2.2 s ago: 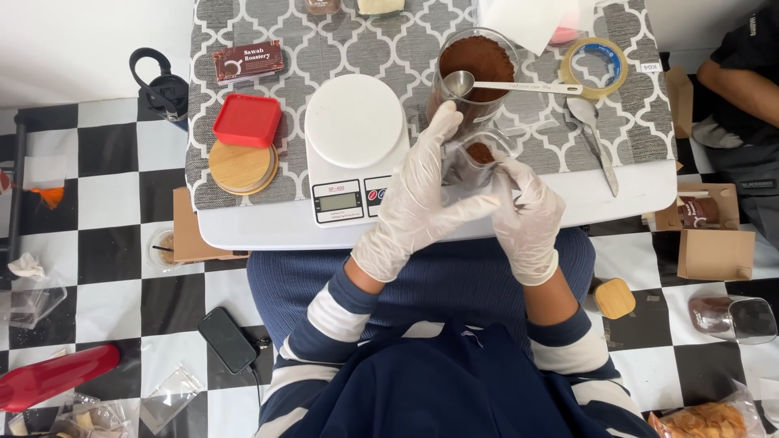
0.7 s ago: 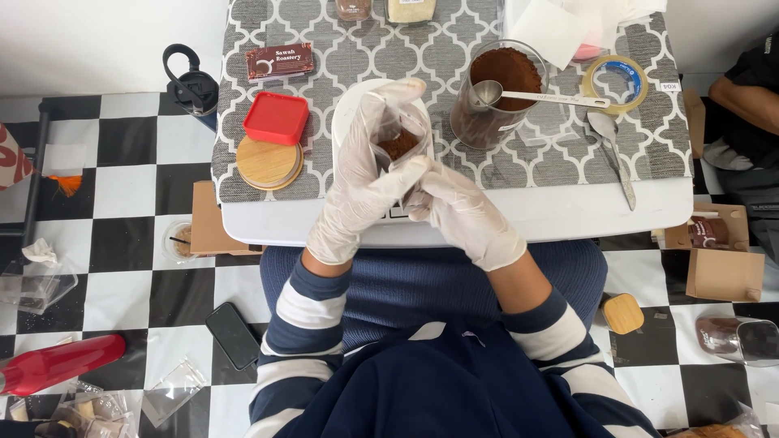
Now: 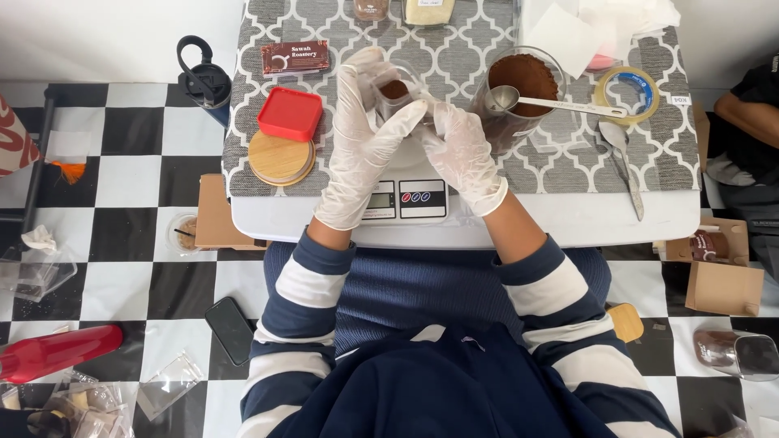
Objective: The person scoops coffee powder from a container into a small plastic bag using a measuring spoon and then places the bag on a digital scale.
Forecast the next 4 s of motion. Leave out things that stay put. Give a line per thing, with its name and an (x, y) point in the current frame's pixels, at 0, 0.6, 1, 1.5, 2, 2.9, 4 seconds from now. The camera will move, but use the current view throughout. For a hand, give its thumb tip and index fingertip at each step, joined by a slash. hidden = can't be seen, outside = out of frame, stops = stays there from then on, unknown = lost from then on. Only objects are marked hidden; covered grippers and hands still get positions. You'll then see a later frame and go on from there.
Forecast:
small clear plastic bag of coffee powder: (396, 102) (398, 106) (397, 106) (397, 100) (404, 152) (425, 161) (430, 162)
long-handled metal measuring spoon: (554, 105) (554, 105) (554, 105) (554, 105) (554, 105) (568, 85) (566, 76)
left hand: (422, 107)/(379, 56) (379, 109)/(371, 64) (375, 109)/(365, 62) (427, 121)/(395, 55) (415, 163)/(430, 99) (455, 177)/(460, 137) (428, 174)/(461, 130)
right hand: (422, 124)/(410, 91) (430, 133)/(413, 84) (443, 138)/(422, 86) (425, 133)/(419, 94) (428, 157)/(422, 160) (594, 75)/(572, 76) (591, 65)/(569, 91)

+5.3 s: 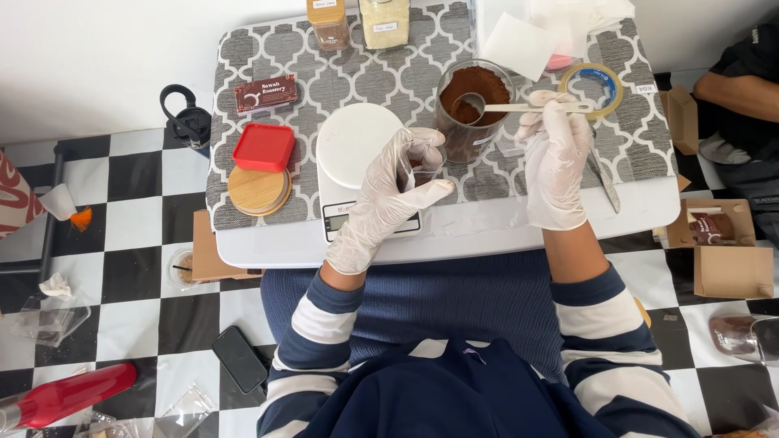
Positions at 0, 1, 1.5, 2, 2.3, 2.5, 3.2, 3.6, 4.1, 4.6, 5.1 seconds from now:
small clear plastic bag of coffee powder: (417, 168) (470, 74) (455, 73) (444, 76) (421, 85) (397, 104) (394, 121) (394, 120) (406, 119) (469, 77) (472, 69)
long-handled metal measuring spoon: (521, 108) (581, 23) (508, 74) (499, 69) (570, 22) (505, 85) (525, 92) (513, 112) (518, 105) (580, 44) (522, 73)
left hand: (449, 184)/(436, 135) (511, 84)/(464, 45) (505, 76)/(452, 41) (497, 71)/(453, 51) (465, 82)/(428, 57) (442, 98)/(406, 72) (433, 120)/(394, 86) (436, 120)/(398, 88) (449, 119)/(411, 86) (501, 94)/(464, 65) (511, 87)/(475, 52)
right hand: (553, 104)/(545, 107) (615, 16)/(581, 25) (554, 77)/(519, 90) (540, 64)/(513, 82) (603, 16)/(580, 18) (522, 82)/(498, 85) (554, 84)/(535, 83) (536, 111)/(525, 104) (551, 105)/(544, 98) (617, 47)/(605, 43) (542, 76)/(518, 75)

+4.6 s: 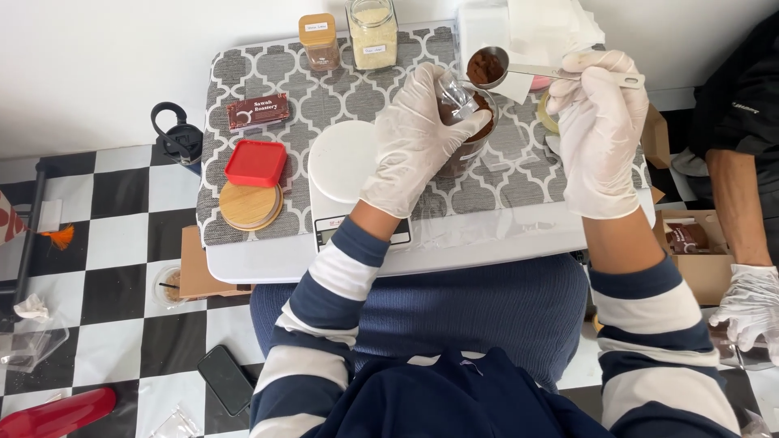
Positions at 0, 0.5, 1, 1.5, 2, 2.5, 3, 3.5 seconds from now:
small clear plastic bag of coffee powder: (454, 100) (456, 92) (439, 98) (416, 107) (390, 128) (374, 138) (369, 144) (368, 146)
long-handled metal measuring spoon: (554, 72) (503, 98) (482, 103) (521, 84) (485, 127) stops
left hand: (484, 115)/(449, 88) (493, 109)/(459, 77) (483, 105)/(436, 68) (457, 108)/(420, 78) (428, 127)/(395, 99) (414, 138)/(379, 111) (411, 142)/(373, 117) (408, 143)/(372, 118)
right hand: (587, 74)/(577, 71) (521, 100)/(499, 98) (506, 119)/(474, 114) (547, 81)/(526, 91) (500, 128)/(503, 103) (540, 260)/(527, 302) (463, 402)/(493, 411) (465, 393)/(495, 404)

